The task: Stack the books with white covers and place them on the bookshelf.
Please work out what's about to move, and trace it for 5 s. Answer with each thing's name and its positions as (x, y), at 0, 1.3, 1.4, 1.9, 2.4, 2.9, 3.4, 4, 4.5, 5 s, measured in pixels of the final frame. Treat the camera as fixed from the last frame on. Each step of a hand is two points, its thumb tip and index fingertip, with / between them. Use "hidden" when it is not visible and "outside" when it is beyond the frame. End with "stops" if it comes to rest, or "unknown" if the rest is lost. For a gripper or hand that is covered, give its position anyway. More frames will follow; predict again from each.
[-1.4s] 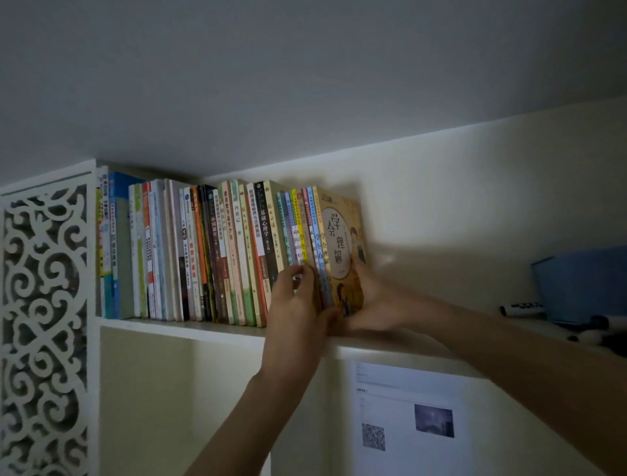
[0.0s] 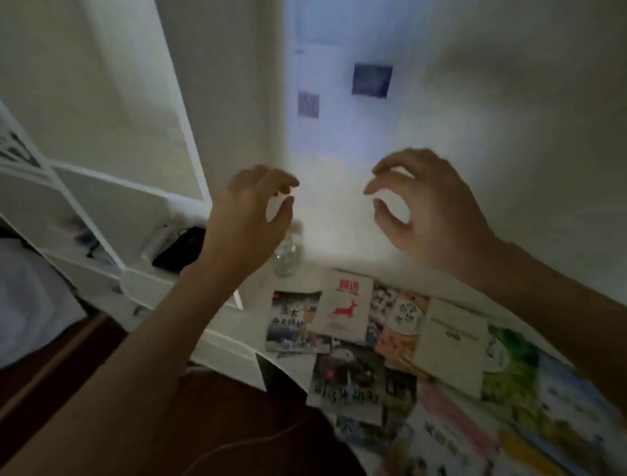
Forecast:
cream book with red title: (452, 346) (452, 346) (450, 346) (413, 336) (474, 338) (492, 379) (570, 428) (572, 436) (589, 448) outside
white book with red deer: (344, 305) (344, 305) (354, 315) stops
salmon pink book with flowers: (403, 326) (403, 326) (403, 326) (454, 330) hidden hidden hidden hidden hidden hidden
blue and white idiom story book: (578, 412) (578, 412) (578, 412) (578, 412) (578, 412) (578, 412) (596, 403) (618, 391) hidden hidden
left hand: (286, 198)/(293, 185) (348, 320)/(341, 303) (377, 327)/(371, 306) (407, 328)/(388, 311) (465, 326)/(460, 315) (481, 366)/(462, 347) (560, 419)/(534, 380) (565, 418)/(561, 398) (565, 442)/(563, 405) outside/(494, 467)
right hand: (380, 203)/(371, 192) (451, 350)/(460, 341) (467, 362)/(488, 358) (417, 356)/(444, 338) (492, 344)/(499, 346) (512, 384)/(533, 389) (590, 437)/(619, 444) (597, 437)/(623, 438) outside outside

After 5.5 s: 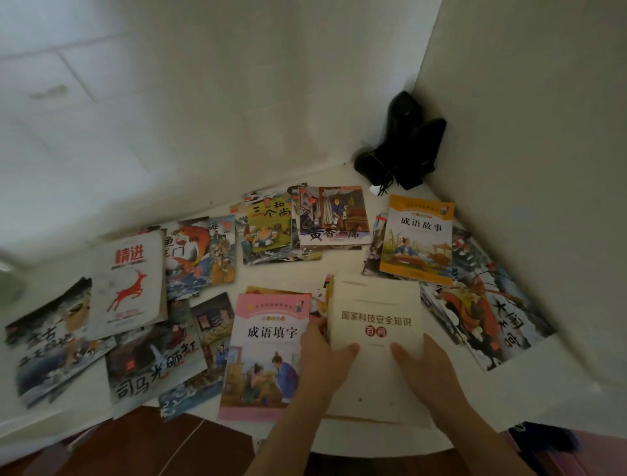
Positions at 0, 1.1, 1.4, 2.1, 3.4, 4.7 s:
cream book with red title: (376, 347) (277, 270) (282, 267) hidden hidden hidden
left hand: (354, 346)/(330, 323) (260, 274)/(240, 240) (270, 281)/(247, 248) unknown
right hand: (393, 341)/(399, 335) (293, 274)/(311, 241) (297, 273)/(311, 235) unknown

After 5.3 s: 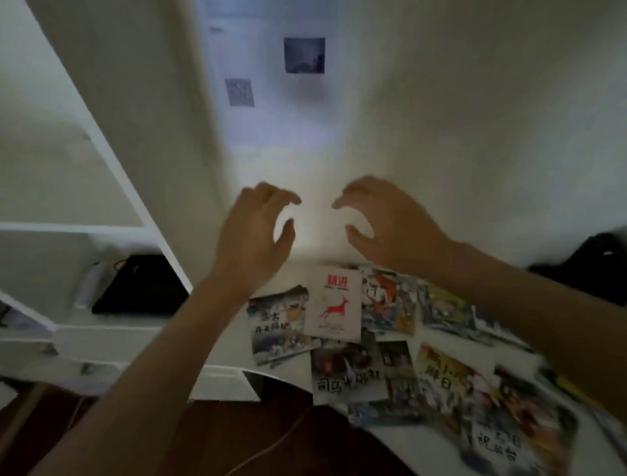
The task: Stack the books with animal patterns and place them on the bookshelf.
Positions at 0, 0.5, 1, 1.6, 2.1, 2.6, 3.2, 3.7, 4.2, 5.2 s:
white book with red deer: (334, 303) (337, 302) (334, 303) (371, 294) hidden hidden (414, 307) (381, 298) (349, 295) (331, 295)
orange and white idiom story book: (602, 367) (602, 367) (602, 367) (602, 367) (604, 367) (605, 393) (581, 422) (440, 323) (373, 307) (396, 307)
left hand: (287, 221)/(296, 202) (324, 311)/(314, 290) (318, 309)/(315, 306) (390, 311)/(379, 293) (573, 368)/(561, 349) (592, 382)/(586, 375) (551, 406)/(544, 396) (364, 310)/(343, 298) (350, 295)/(340, 296) (306, 290)/(299, 290)
right hand: (349, 223)/(336, 202) (346, 312)/(354, 293) (352, 301)/(348, 301) (417, 305)/(411, 304) (620, 386)/outside outside (601, 432)/(602, 429) (459, 319)/(460, 309) (387, 307)/(391, 304) (411, 308)/(413, 296)

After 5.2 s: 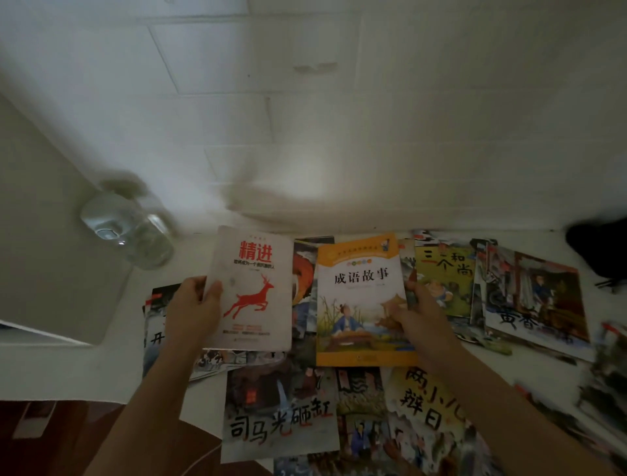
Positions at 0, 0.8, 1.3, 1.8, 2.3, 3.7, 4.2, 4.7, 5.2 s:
white book with red deer: (250, 290) (359, 306) (364, 305) (306, 306) (306, 310) (434, 302) stops
orange and white idiom story book: (362, 300) (401, 282) (400, 278) (325, 371) (325, 372) (459, 365) stops
dark picture books with giant on cover: (167, 334) (167, 334) (167, 334) (196, 332) (189, 333) (268, 290) (230, 283) (303, 301) (302, 299)
picture book with orange carp: (305, 285) (305, 285) (305, 285) (305, 285) (234, 291) hidden hidden hidden hidden
picture book with immortals at sea: (379, 284) (379, 284) (379, 284) (379, 284) (379, 284) (351, 289) (319, 297) hidden hidden
left hand: (218, 280)/(213, 279) (326, 301)/(324, 294) (230, 311)/(211, 298) (215, 346)/(152, 331) (168, 343)/(153, 340) (239, 289)/(226, 274) (201, 298)/(208, 279) (277, 305)/(261, 286) (270, 306)/(255, 283)
right hand: (387, 300)/(391, 282) (387, 294)/(378, 307) (386, 310)/(389, 292) (331, 309)/(333, 294) (330, 311)/(332, 300) (334, 314)/(350, 292) (340, 287)/(350, 272) (311, 281)/(328, 285) (314, 287)/(336, 265)

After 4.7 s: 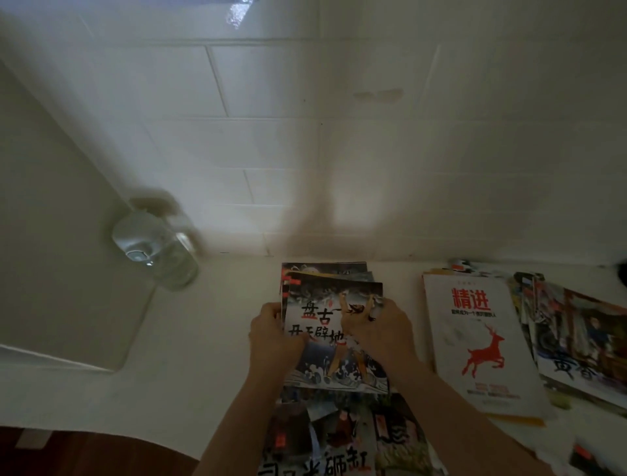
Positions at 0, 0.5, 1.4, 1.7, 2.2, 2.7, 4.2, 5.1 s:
dark picture books with giant on cover: (333, 332) (333, 331) (338, 311) (350, 314) (353, 324) (337, 307) (334, 314) (372, 291)
left hand: (307, 336)/(290, 314) (301, 338)/(287, 312) (312, 328)/(299, 304) (322, 329)/(304, 310) (330, 328)/(302, 301) (302, 310)/(285, 285) (307, 327)/(275, 302) (356, 319)/(330, 298)
right hand: (344, 312)/(362, 316) (348, 319)/(371, 295) (364, 319)/(373, 317) (370, 315)/(385, 320) (360, 306)/(370, 305) (347, 304)/(370, 284) (350, 310)/(358, 308) (410, 302)/(419, 289)

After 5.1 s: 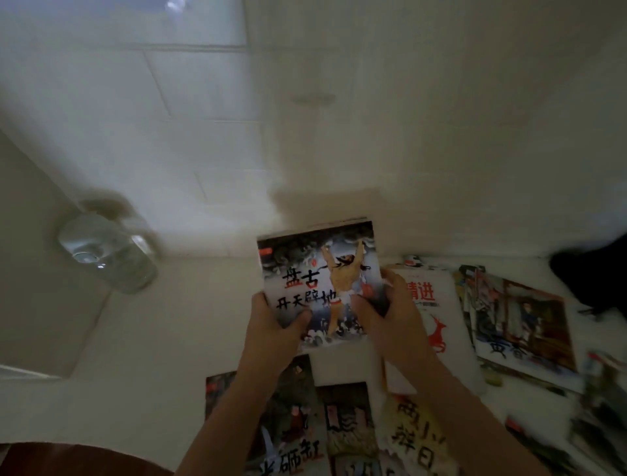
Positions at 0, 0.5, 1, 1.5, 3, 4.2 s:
white book with red deer: (431, 329) (431, 329) (444, 283) (325, 249) hidden hidden
orange and white idiom story book: hidden hidden (430, 261) (328, 225) hidden hidden
dark picture books with giant on cover: (321, 285) (428, 344) (444, 355) (323, 298) hidden hidden
left hand: (308, 312)/(284, 294) (403, 359)/(385, 344) (437, 376)/(413, 325) (295, 313)/(285, 269) unknown
right hand: (355, 294)/(365, 282) (459, 352)/(466, 348) (454, 372)/(465, 365) (340, 305)/(349, 290) unknown

